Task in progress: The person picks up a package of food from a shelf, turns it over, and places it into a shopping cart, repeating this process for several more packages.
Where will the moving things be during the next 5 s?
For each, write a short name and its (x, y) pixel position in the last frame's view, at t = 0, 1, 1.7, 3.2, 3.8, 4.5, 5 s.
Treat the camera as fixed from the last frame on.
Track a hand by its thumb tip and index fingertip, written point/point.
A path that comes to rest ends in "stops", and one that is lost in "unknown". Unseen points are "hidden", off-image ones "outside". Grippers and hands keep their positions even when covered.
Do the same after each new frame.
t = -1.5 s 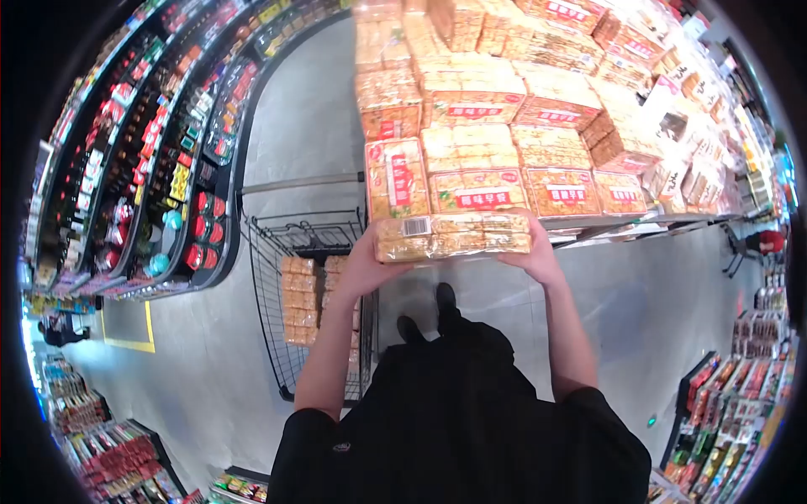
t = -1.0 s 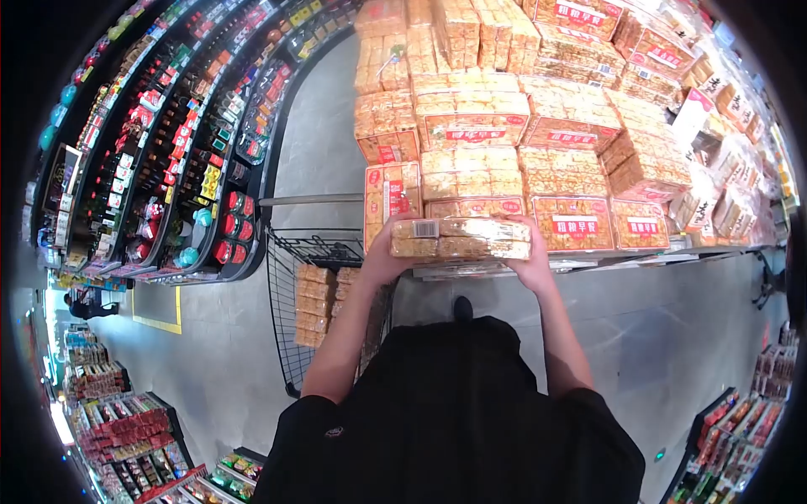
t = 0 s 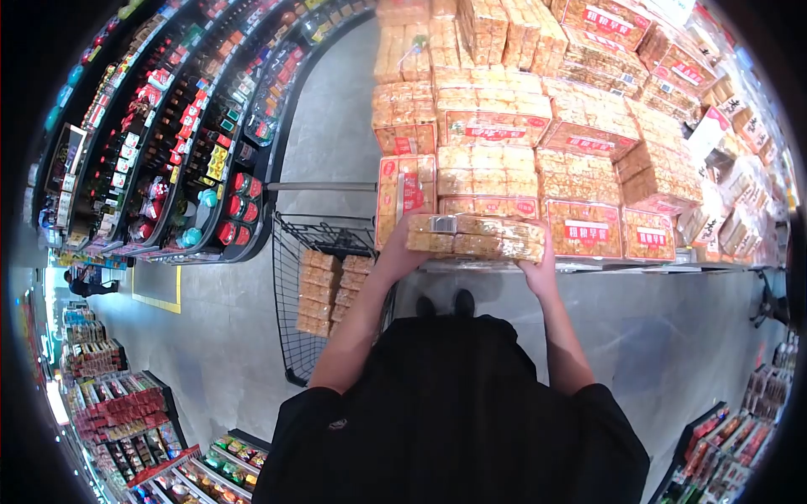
clear-wrapped pastry pack with red label: (475, 237) (476, 236) (477, 235) (420, 244) (405, 198) (402, 197) (401, 191)
left hand: (438, 250)/(429, 214) (437, 251)/(430, 214) (437, 252)/(429, 213) (363, 212)/(386, 204) (386, 170)/(382, 161) (319, 259)/(321, 256) (346, 351)/(344, 367)
right hand: (519, 260)/(530, 223) (518, 261)/(534, 221) (517, 259)/(535, 220) (453, 288)/(443, 263) (421, 257)/(418, 212) (416, 254)/(415, 213) (429, 303)/(422, 296)

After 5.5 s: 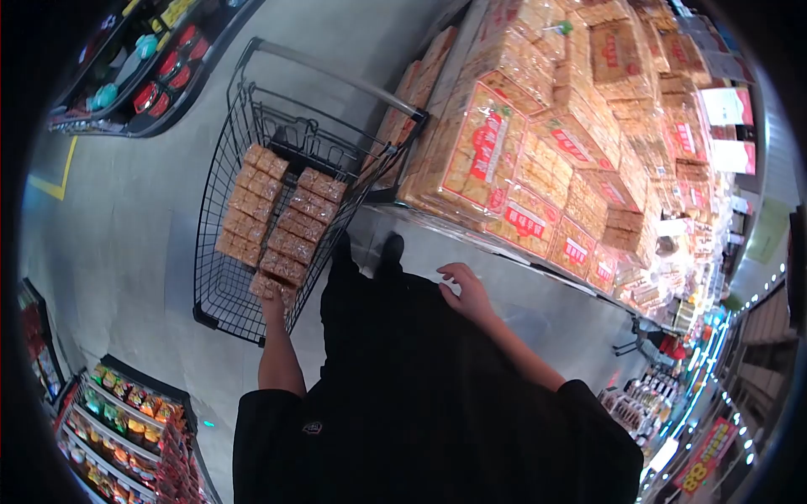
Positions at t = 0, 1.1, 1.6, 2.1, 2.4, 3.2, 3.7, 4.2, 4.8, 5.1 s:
clear-wrapped pastry pack with red label: (274, 289) (456, 307) (581, 265) (565, 255) (564, 252) (564, 253) (608, 249) (618, 215) (618, 209) (620, 205)
left hand: (276, 284)/(264, 284) (378, 372)/(375, 315) (558, 267)/(581, 233) (544, 247)/(562, 218) (541, 243)/(561, 216) (537, 222)/(546, 197) (591, 243)/(598, 205) (597, 217)/(612, 187) (603, 212)/(599, 177) (598, 212)/(592, 176)
right hand: (442, 286)/(441, 272) (512, 289)/(502, 244) (580, 287)/(607, 266) (568, 278)/(591, 260) (566, 279)/(588, 257) (572, 285)/(593, 260) (607, 276)/(628, 264) (612, 230)/(627, 236) (618, 226)/(623, 227) (623, 224)/(618, 224)

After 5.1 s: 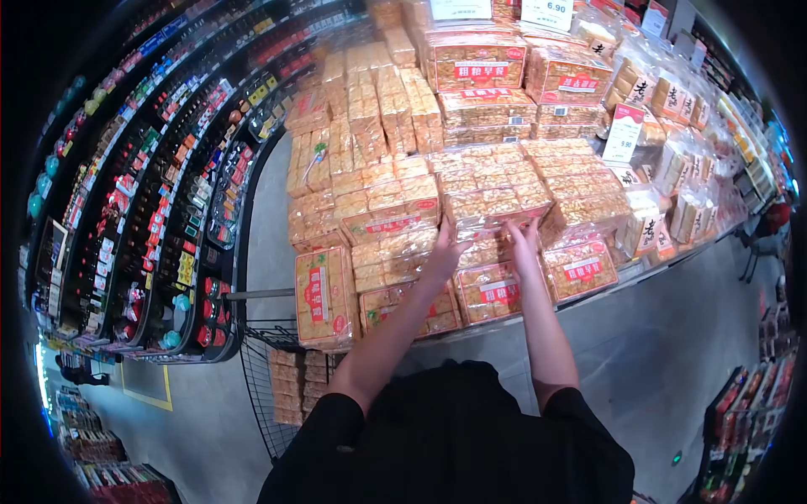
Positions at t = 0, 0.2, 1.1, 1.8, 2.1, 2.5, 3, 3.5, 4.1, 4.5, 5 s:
clear-wrapped pastry pack with red label: hidden hidden (294, 425) (331, 422) (326, 428) (280, 449) (336, 371) (451, 301) (456, 315) stops
left hand: (467, 243)/(444, 218) (466, 243)/(443, 214) (248, 384)/(247, 382) (325, 418)/(323, 424) (319, 429)/(323, 431) (262, 460)/(268, 457) (293, 428)/(293, 400) (412, 330)/(399, 293) (424, 335)/(415, 300) stops
right hand: (508, 222)/(531, 218) (510, 212)/(529, 216) (388, 389)/(391, 382) (354, 409)/(359, 398) (351, 410)/(355, 399) (337, 406)/(343, 399) (370, 359)/(365, 334) (487, 322)/(507, 287) (485, 325)/(510, 286) (489, 324)/(509, 287) (493, 321)/(510, 285)

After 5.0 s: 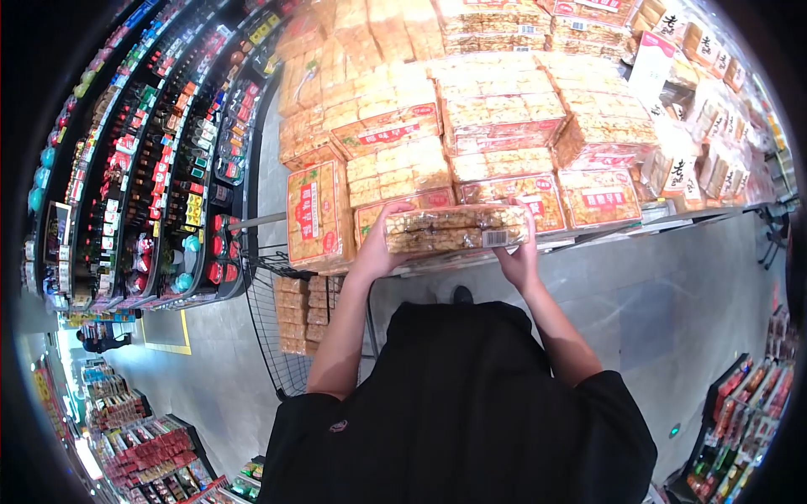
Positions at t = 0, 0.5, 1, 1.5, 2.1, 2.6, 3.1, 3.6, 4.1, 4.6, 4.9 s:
clear-wrapped pastry pack with red label: (456, 231) (456, 230) (456, 228) (463, 229) (508, 153) (509, 140) (509, 140) (512, 145) (520, 143) stops
left hand: (418, 252)/(410, 210) (422, 252)/(410, 209) (407, 245)/(395, 209) (395, 215)/(404, 218) (463, 190)/(438, 135) (480, 152)/(443, 130) (471, 150)/(449, 139) (474, 153)/(453, 136) (412, 227)/(404, 215) (303, 321)/(310, 321) (312, 335)/(319, 338)
right hand: (497, 241)/(517, 200) (498, 240)/(517, 201) (499, 238)/(518, 200) (537, 218)/(530, 200) (549, 180)/(581, 148) (546, 157)/(567, 156) (549, 161)/(567, 156) (553, 161)/(569, 158) (490, 218)/(492, 226) (357, 309)/(359, 308) (338, 326)/(341, 322)

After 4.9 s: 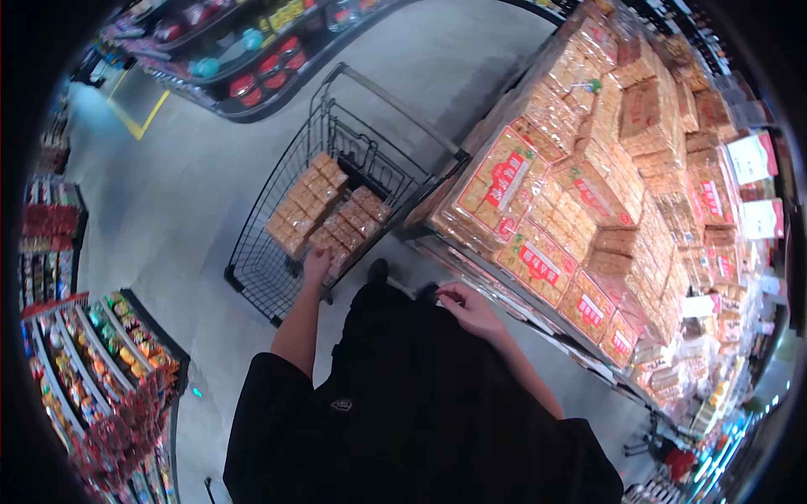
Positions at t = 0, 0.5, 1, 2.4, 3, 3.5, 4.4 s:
clear-wrapped pastry pack with red label: (285, 236) (285, 236) (283, 230) (578, 280) (607, 306) (595, 303) (593, 302)
left hand: (329, 246)/(329, 252) (297, 245)/(294, 261) (294, 235)/(289, 242) (504, 237)/(504, 224) (570, 292)/(590, 255) (561, 291)/(580, 255) (562, 291)/(580, 253)
right hand: (441, 297)/(439, 292) (427, 290)/(428, 286) (423, 301)/(425, 299) (593, 300)/(594, 278) (587, 330)/(615, 311) (575, 330)/(601, 310) (574, 328)/(601, 311)

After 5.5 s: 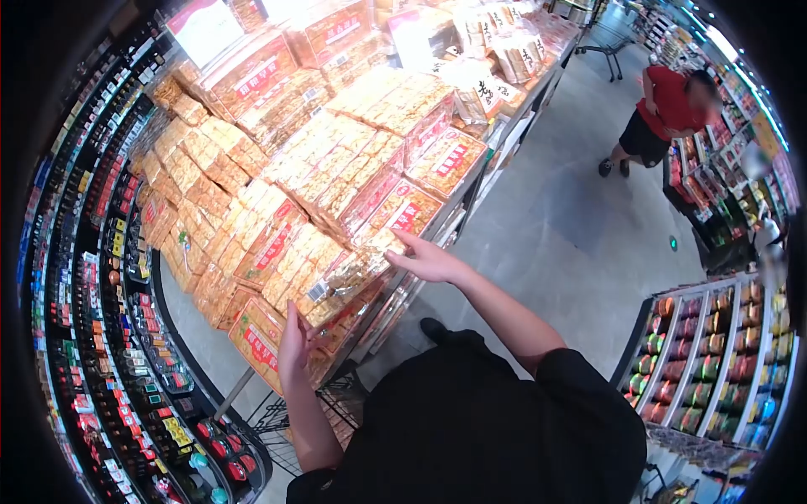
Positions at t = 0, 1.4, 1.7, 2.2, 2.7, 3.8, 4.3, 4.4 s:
clear-wrapped pastry pack with red label: (347, 277) (312, 292) (268, 272) (269, 257) (265, 254) (278, 278) stops
left hand: (287, 303)/(309, 303) (295, 345)/(245, 318) (263, 311)/(213, 299) (241, 287)/(229, 288) (242, 283)/(229, 285) (315, 456)/(313, 454) (336, 473)/(336, 468) (339, 474)/(339, 470)
right hand: (388, 259)/(395, 233) (362, 274)/(356, 230) (314, 265)/(305, 209) (308, 259)/(310, 210) (297, 262)/(308, 220) (356, 210)/(353, 212) (355, 229)/(353, 229) (353, 236)/(351, 233)

